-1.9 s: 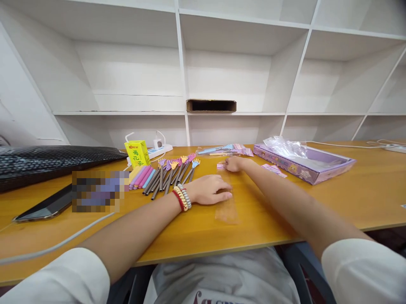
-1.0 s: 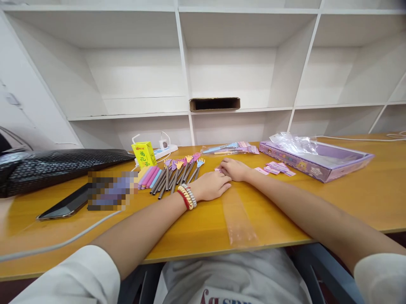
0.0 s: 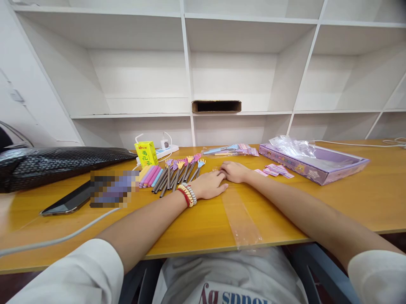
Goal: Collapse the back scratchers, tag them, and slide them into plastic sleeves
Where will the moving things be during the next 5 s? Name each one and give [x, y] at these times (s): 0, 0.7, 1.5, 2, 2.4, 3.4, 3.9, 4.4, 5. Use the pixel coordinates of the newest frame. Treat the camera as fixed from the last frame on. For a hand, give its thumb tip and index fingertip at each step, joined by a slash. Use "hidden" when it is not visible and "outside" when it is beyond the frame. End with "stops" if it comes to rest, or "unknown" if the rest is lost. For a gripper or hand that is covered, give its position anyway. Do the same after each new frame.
clear plastic sleeve: [239, 213] [234, 213] [242, 217] [242, 218] [245, 222] [239, 220] [233, 214] stops
pink paper tag: hidden hidden hidden [226, 176] [225, 177] [225, 171] [224, 167] [229, 158] [264, 151]
left hand: [228, 186]/[225, 182] [229, 185]/[226, 183] [229, 185]/[227, 178] [230, 186]/[227, 176] [231, 188]/[227, 177] [232, 186]/[230, 175] [229, 185]/[229, 185] stops
right hand: [221, 172]/[222, 173] [221, 172]/[224, 172] [222, 168]/[224, 171] [222, 166]/[225, 171] [221, 164]/[225, 171] [224, 170]/[225, 171] [224, 163]/[227, 164] [232, 158]/[232, 160] [269, 150]/[269, 155]

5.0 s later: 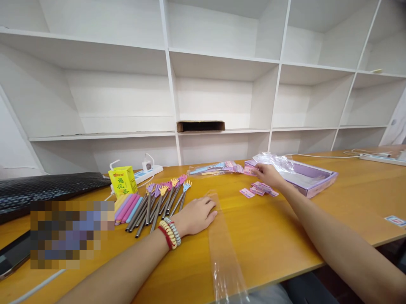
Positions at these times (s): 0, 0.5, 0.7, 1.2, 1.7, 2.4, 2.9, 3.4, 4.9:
clear plastic sleeve: [223, 247] [223, 251] [220, 247] [224, 248] [225, 244] [224, 261] [226, 270] [229, 270] [281, 250]
pink paper tag: [250, 170] [247, 176] [245, 179] [250, 187] hidden hidden hidden hidden hidden
left hand: [218, 212]/[218, 208] [217, 212]/[218, 207] [217, 211]/[219, 205] [220, 214]/[219, 208] [222, 217]/[219, 206] [223, 221]/[226, 210] [223, 226]/[224, 206] [224, 226]/[225, 204] [225, 227]/[229, 208]
right hand: [254, 169]/[255, 173] [252, 174]/[255, 181] [250, 177]/[255, 184] [254, 184]/[257, 189] unknown

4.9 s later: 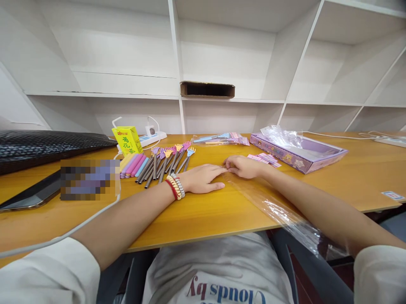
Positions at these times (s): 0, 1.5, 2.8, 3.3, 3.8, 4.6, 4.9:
clear plastic sleeve: [273, 208] [267, 217] [262, 198] [234, 193] [223, 190] stops
left hand: [224, 186]/[229, 172] [225, 184]/[224, 171] [223, 177]/[220, 165] [225, 182]/[227, 171] [224, 182]/[225, 172] stops
right hand: [231, 170]/[229, 170] [229, 168]/[228, 168] [228, 179]/[222, 171] [226, 172]/[222, 168] [226, 175]/[220, 166] [229, 183]/[219, 165] [228, 182]/[220, 165]

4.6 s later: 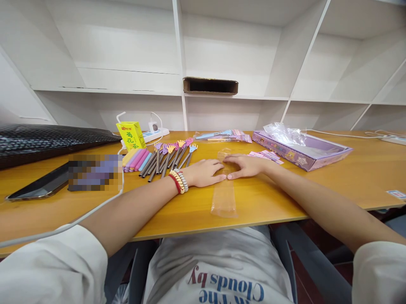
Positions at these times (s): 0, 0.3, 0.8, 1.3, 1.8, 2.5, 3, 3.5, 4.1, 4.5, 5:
left hand: [226, 177]/[225, 170] [227, 177]/[226, 170] [227, 177]/[227, 169] [228, 177]/[227, 170] [228, 177]/[225, 170] [199, 159]/[194, 158] [216, 163]/[212, 163] [225, 174]/[223, 165] stops
right hand: [231, 179]/[221, 161] [230, 178]/[222, 162] [230, 177]/[222, 162] [230, 177]/[222, 161] [230, 176]/[222, 161] [230, 173]/[224, 160] [228, 173]/[223, 160] [228, 169]/[223, 154] [220, 147]/[225, 142] [227, 145]/[232, 146] [213, 149]/[216, 153]

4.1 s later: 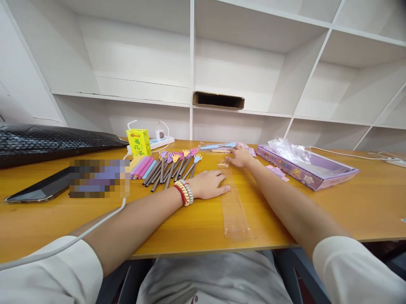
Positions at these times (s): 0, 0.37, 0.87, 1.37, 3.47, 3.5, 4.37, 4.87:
clear plastic sleeve: [233, 201] [232, 199] [233, 198] [234, 193] [291, 165] [291, 165] [287, 158] [285, 154]
left hand: [231, 189]/[228, 180] [231, 189]/[227, 180] [230, 187]/[226, 180] [229, 185]/[222, 173] [228, 183]/[220, 179] stops
right hand: [225, 159]/[230, 155] [233, 157]/[237, 158] [219, 161]/[221, 165] unknown

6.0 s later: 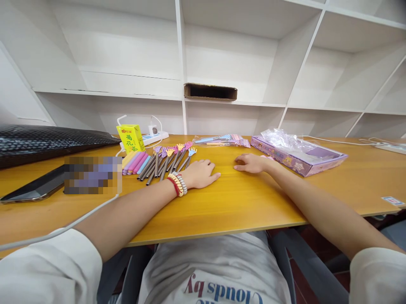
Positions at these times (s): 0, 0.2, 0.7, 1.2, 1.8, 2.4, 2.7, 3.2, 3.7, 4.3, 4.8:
blue back scratcher in plastic sleeve: [216, 139] [216, 139] [216, 139] [216, 139] [214, 140] [254, 136] [230, 168] [230, 181] [228, 181] [229, 176] [232, 151]
left hand: [221, 175]/[214, 171] [221, 175]/[214, 171] [221, 175]/[214, 171] [220, 175]/[213, 172] [221, 175]/[213, 171] [220, 175]/[213, 172] [219, 173]/[216, 167] [218, 171]/[226, 162] [218, 167]/[218, 165] [225, 175]/[231, 167] [225, 177]/[229, 159]
right hand: [236, 168]/[234, 162] [237, 169]/[235, 163] [237, 168]/[236, 163] [227, 155]/[228, 149] [225, 147]/[229, 146] [250, 119]/[255, 108] [232, 150]/[233, 145] [226, 170]/[219, 160] [227, 173]/[217, 165] [230, 162]/[224, 153] [232, 155]/[236, 134]

